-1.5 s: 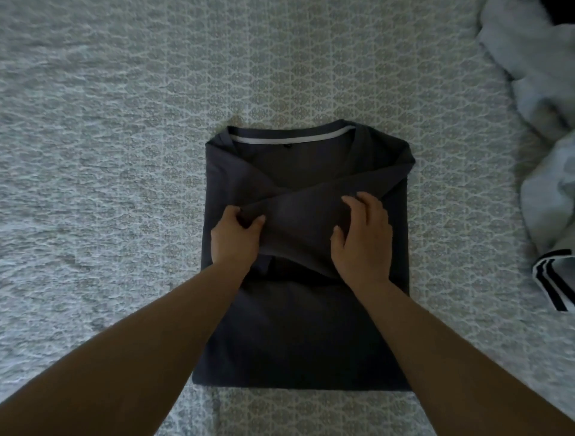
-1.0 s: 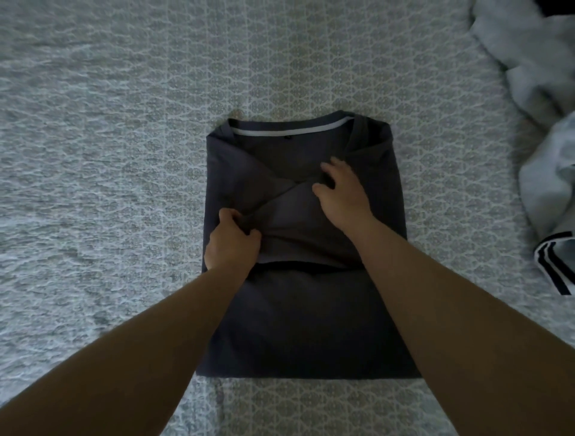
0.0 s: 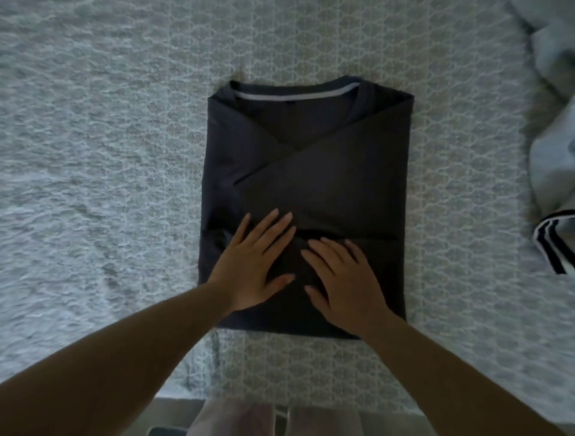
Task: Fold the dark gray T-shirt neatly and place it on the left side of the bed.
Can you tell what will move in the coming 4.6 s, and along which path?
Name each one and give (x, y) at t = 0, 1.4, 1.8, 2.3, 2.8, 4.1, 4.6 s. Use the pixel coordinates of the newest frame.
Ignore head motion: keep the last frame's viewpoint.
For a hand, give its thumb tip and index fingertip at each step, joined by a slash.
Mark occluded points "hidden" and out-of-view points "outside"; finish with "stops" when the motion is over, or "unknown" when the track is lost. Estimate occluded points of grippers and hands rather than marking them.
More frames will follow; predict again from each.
dark gray T-shirt: (304, 211) (311, 236) (310, 215) (314, 211) (316, 208) (110, 115) (126, 130)
left hand: (293, 276)/(291, 229) (203, 317)/(217, 314) (217, 153)/(218, 154) (220, 154)/(214, 159) (224, 198)/(212, 212) outside outside
right hand: (308, 287)/(308, 255) (420, 318)/(412, 321) (396, 154)/(398, 154) (389, 144)/(397, 139) (381, 190)/(399, 197) (21, 70)/(48, 66) (25, 107)/(50, 82)

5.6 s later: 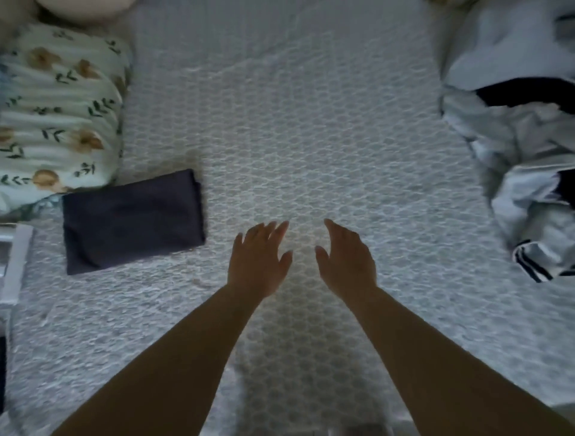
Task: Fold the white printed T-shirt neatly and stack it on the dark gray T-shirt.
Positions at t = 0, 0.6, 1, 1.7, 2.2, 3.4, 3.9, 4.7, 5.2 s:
white printed T-shirt: hidden outside outside outside outside outside outside (521, 210) outside
left hand: (287, 244)/(279, 213) (559, 247)/(573, 199) outside outside outside outside unknown
right hand: (312, 241)/(323, 213) outside outside outside outside outside unknown

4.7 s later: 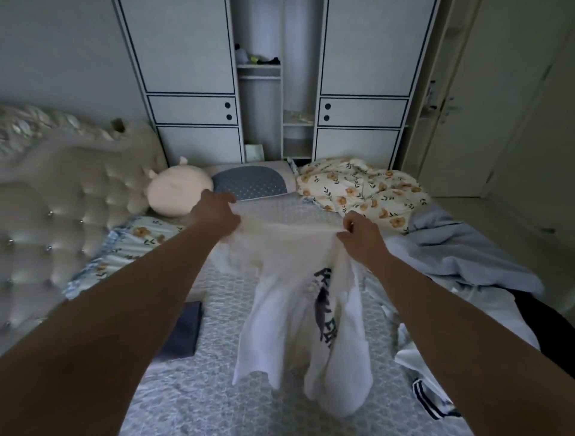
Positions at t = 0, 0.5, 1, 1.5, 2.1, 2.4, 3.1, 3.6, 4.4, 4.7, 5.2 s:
white printed T-shirt: (301, 301) (304, 307) (274, 321) (278, 313) (281, 315) (278, 324) (280, 312) (274, 312) (290, 304) (306, 320) (323, 343)
left hand: (245, 219)/(236, 203) (300, 222)/(310, 218) (270, 250)/(254, 247) (258, 219)/(257, 219) (251, 244)/(232, 247) (284, 245)/(280, 232) (217, 203)/(211, 208) (184, 198)/(180, 205) (201, 190)/(204, 197) (207, 195)/(205, 207) (222, 236)/(217, 237)
right hand: (339, 233)/(345, 232) (314, 246)/(318, 240) (308, 245)/(316, 240) (302, 246)/(302, 239) (310, 221)/(316, 223) (285, 235)/(282, 230) (371, 245)/(370, 247) (327, 222)/(317, 229) (342, 188)/(340, 191) (395, 250)/(414, 246) (444, 245)/(437, 244)

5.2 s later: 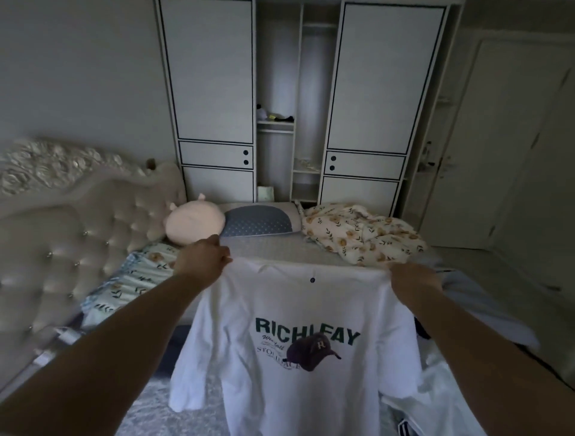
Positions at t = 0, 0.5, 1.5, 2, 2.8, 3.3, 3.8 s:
white printed T-shirt: (304, 355) (313, 392) (286, 412) (285, 339) stops
left hand: (230, 255)/(225, 256) (220, 314)/(224, 306) (237, 316)/(232, 325) (275, 341)/(270, 328) (254, 415)/(248, 404) (219, 388)/(216, 391) (206, 390)/(206, 393)
right hand: (401, 275)/(399, 275) (393, 312)/(387, 315) (334, 322)/(332, 326) (290, 340)/(297, 328) (297, 415)/(302, 402) (253, 418)/(251, 398) (292, 392)/(289, 388)

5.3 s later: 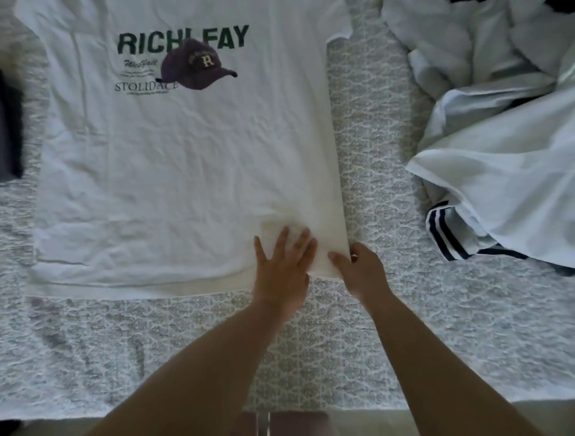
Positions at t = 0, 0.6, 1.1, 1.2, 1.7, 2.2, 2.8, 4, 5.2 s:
white printed T-shirt: (190, 135) (199, 147) (208, 156) (210, 157) (202, 159) (205, 164) (230, 143) (227, 120) (239, 137)
left hand: (307, 272)/(313, 233) (319, 316)/(324, 281) (173, 283)/(169, 271) (121, 286)/(115, 280) (41, 286)/(38, 290) (54, 252)/(45, 257) (82, 128)/(55, 100) outside (109, 217)/(109, 182)
right hand: (331, 249)/(337, 251) (349, 289)/(353, 276) (238, 294)/(239, 261) (199, 308)/(194, 281) (173, 303)/(166, 289) (139, 295)/(144, 287) (141, 131)/(146, 99) outside/(147, 21) (151, 169)/(143, 164)

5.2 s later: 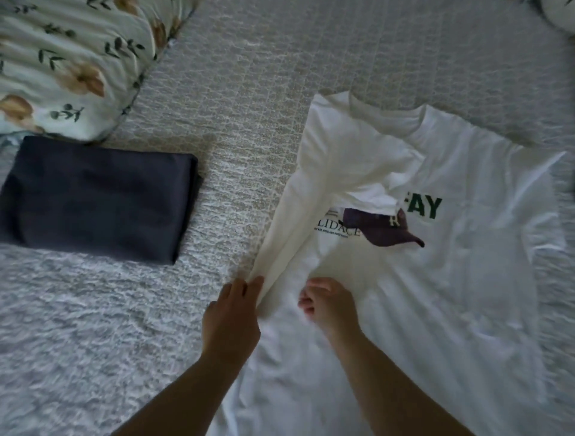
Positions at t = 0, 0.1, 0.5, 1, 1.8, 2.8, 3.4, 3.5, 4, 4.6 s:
white printed T-shirt: (395, 274) (395, 282) (397, 316) (397, 319) (390, 295) (391, 259) (386, 253) (391, 265) (396, 298) (405, 308)
left hand: (245, 332)/(256, 291) (236, 340)/(245, 302) outside/(252, 409) (228, 398)/(222, 403) (307, 291)/(302, 255) (382, 218)/(378, 195) (339, 187)/(333, 162) (340, 192)/(334, 165) (399, 431)/(390, 385) outside
right hand: (309, 293)/(302, 285) (294, 310)/(287, 302) (247, 385)/(249, 386) (272, 409)/(277, 418) (390, 267)/(386, 259) (383, 176)/(403, 168) (347, 194)/(347, 169) (353, 207)/(357, 181) (440, 431)/(429, 390) outside

